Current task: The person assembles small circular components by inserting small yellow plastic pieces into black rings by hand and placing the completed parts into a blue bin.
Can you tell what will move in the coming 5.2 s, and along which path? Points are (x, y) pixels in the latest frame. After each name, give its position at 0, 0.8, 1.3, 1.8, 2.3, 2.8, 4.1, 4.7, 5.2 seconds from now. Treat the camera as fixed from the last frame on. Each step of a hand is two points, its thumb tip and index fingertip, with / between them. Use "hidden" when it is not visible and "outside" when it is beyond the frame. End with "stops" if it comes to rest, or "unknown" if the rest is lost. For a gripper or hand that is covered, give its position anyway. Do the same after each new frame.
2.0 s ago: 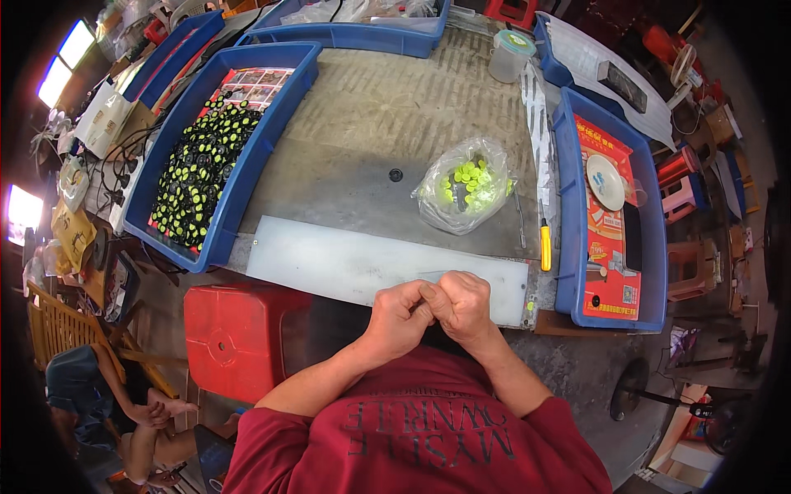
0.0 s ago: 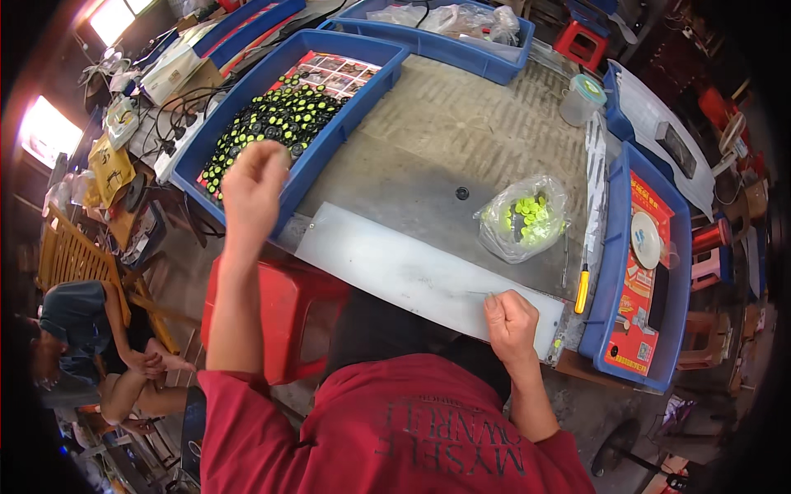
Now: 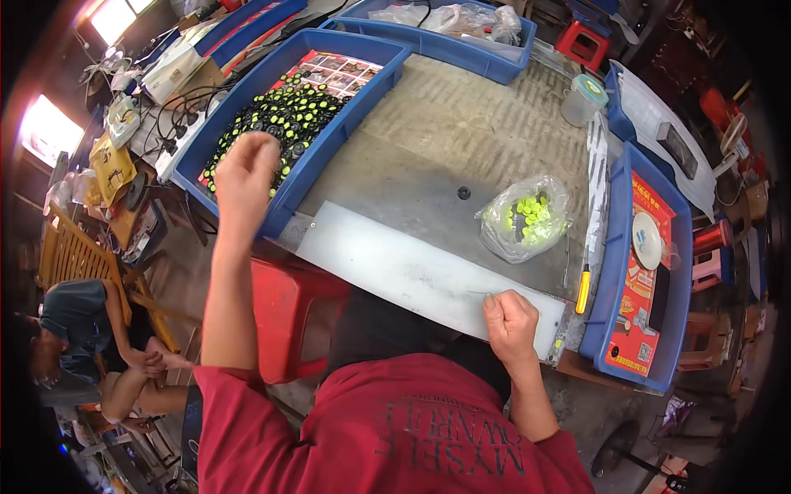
black plastic ring: (463, 193) (461, 190) (467, 244) (465, 257) stops
left hand: (273, 148)/(275, 142) (458, 195)/(458, 181) (461, 249)/(469, 239) (460, 259)/(468, 251) stops
right hand: (489, 296)/(498, 309) (481, 296)/(493, 311) (509, 275)/(513, 279) (522, 230)/(528, 228) (528, 225)/(533, 227) (528, 229)/(530, 230) (531, 226)/(534, 227) (532, 225)/(532, 218) (533, 236)/(532, 223)

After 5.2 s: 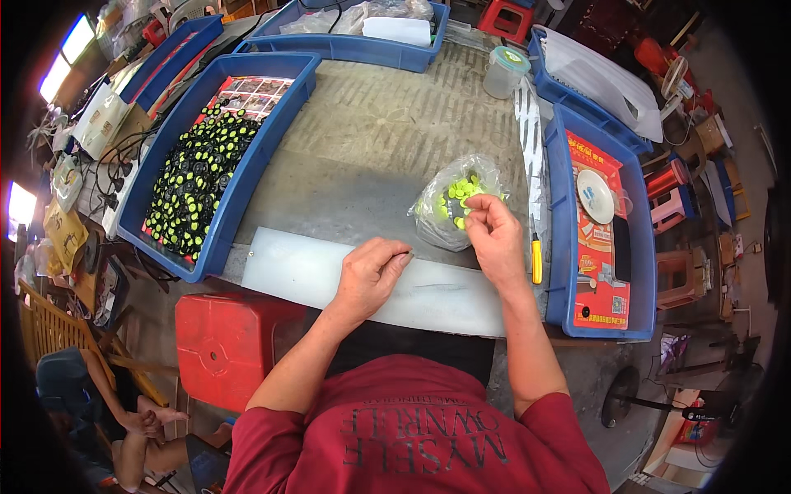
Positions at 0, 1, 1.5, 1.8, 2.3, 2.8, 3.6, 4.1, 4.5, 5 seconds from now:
black plastic ring: (407, 253) (421, 276) (420, 273) (423, 276) stops
small yellow plastic piece: (467, 211) (427, 275) (428, 277) (429, 278) stops
left hand: (405, 256)/(407, 249) (422, 281)/(422, 274) (419, 281)/(421, 257) (420, 284)/(423, 260) (421, 285)/(426, 264) (426, 286)/(431, 265) (421, 287)/(426, 270) (420, 287)/(427, 270) (426, 286)/(431, 268) (430, 288)/(430, 273)
right hand: (473, 218)/(470, 205) (435, 273)/(433, 272) unknown

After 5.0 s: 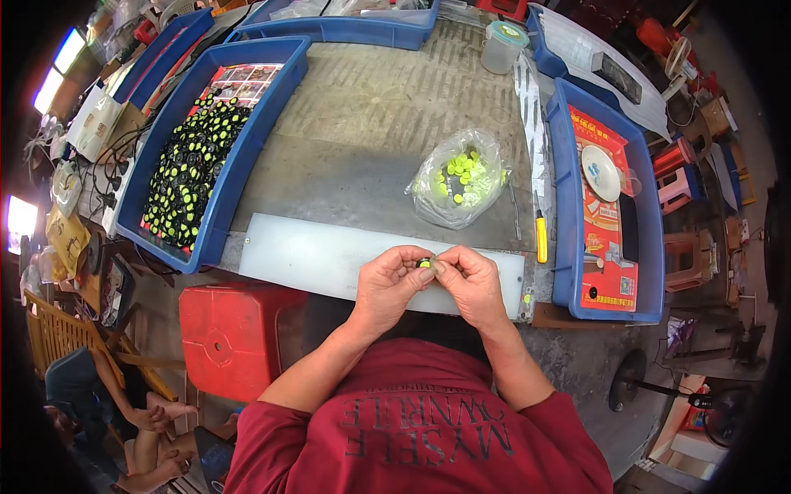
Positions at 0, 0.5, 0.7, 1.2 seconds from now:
left hand: (430, 269)/(430, 253) (434, 284)/(437, 280) stops
right hand: (437, 263)/(435, 265) (419, 276)/(443, 286) stops

